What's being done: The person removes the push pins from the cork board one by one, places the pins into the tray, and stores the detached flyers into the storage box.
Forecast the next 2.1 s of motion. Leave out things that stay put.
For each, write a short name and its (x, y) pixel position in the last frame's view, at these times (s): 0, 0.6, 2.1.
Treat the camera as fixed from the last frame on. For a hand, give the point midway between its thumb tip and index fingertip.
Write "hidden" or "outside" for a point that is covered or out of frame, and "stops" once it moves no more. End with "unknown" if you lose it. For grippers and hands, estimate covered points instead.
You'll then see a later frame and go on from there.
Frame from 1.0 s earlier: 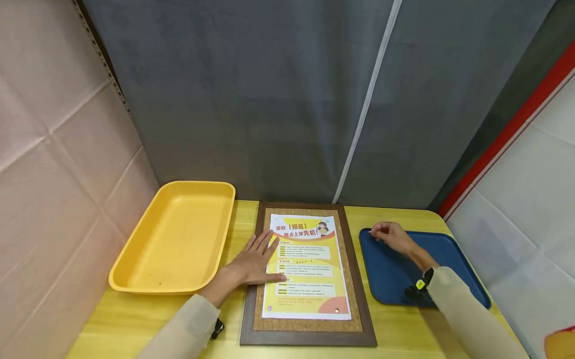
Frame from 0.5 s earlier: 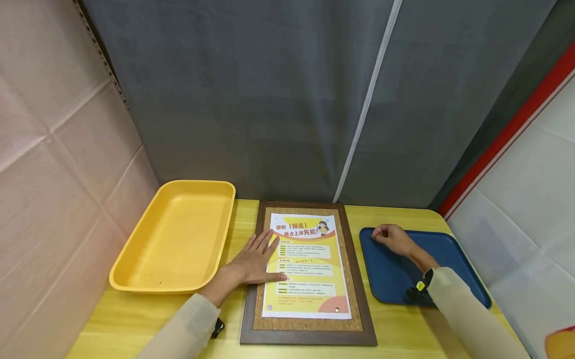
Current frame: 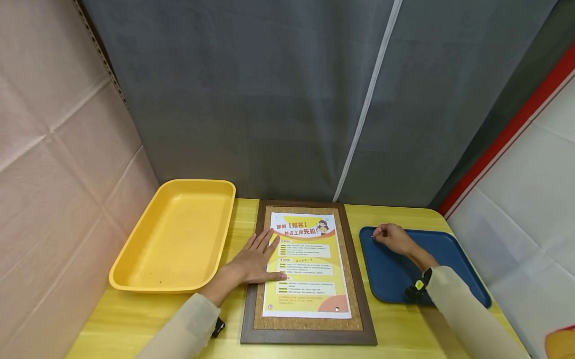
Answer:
right hand: (376, 239) (377, 236) (341, 218)

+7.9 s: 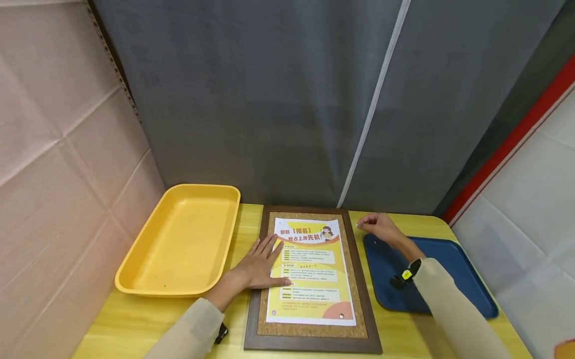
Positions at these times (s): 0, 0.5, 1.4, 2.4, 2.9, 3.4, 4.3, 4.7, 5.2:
pale green push pin: (358, 226) (375, 233) (384, 242) stops
right hand: (360, 227) (377, 234) (387, 245) (386, 242) (373, 237) (348, 248) (306, 275) (291, 288) (280, 306)

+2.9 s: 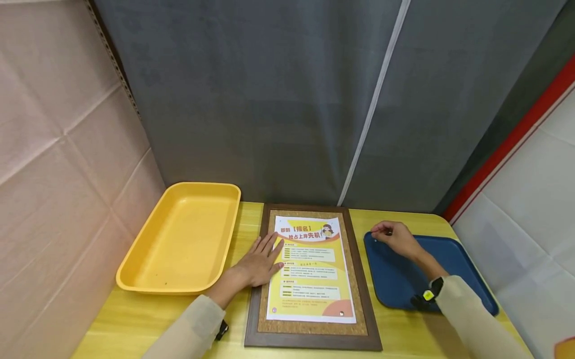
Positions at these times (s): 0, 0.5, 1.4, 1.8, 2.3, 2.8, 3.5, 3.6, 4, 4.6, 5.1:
right hand: (373, 235) (348, 246) (306, 272) (291, 286) (280, 304) (277, 309) (274, 312) (274, 313) (275, 314) (277, 313) (279, 314)

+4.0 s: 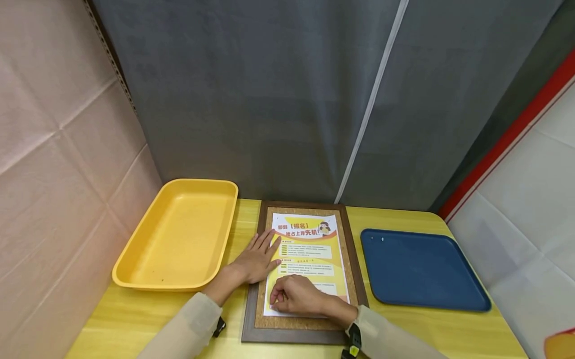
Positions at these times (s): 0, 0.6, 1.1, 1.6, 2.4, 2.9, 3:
pink push pin: (271, 305) (271, 306) (272, 306) (273, 300) (289, 282) (306, 270) (310, 267)
right hand: (272, 310) (274, 310) (276, 310) (273, 302) (289, 285) (306, 271) (309, 268)

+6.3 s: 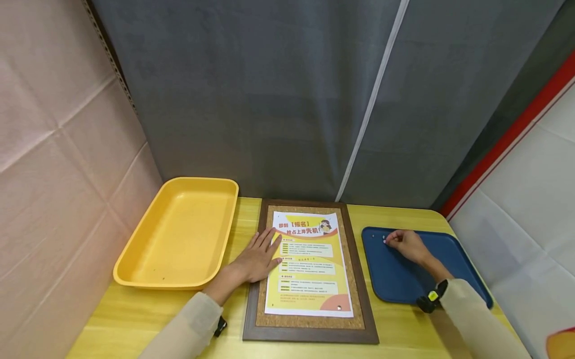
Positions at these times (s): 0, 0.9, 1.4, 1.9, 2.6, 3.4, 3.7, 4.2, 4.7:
right hand: (389, 244) (392, 242) (377, 246) (360, 258) (342, 286) (341, 309) stops

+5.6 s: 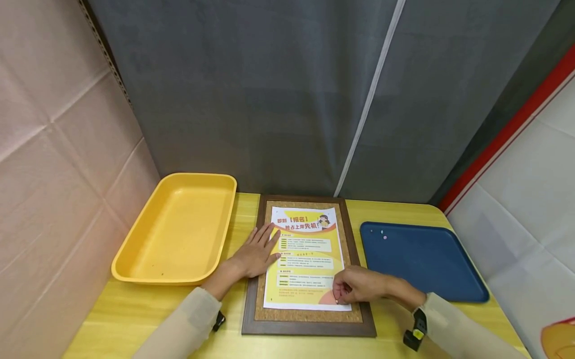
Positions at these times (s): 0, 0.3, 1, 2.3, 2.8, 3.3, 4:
shiny metallic push pin: (337, 301) (337, 301) (337, 300) (341, 268) (348, 253) (361, 243) (378, 239)
right hand: (339, 305) (340, 305) (339, 304) (344, 269) (352, 257) (364, 247) (380, 241)

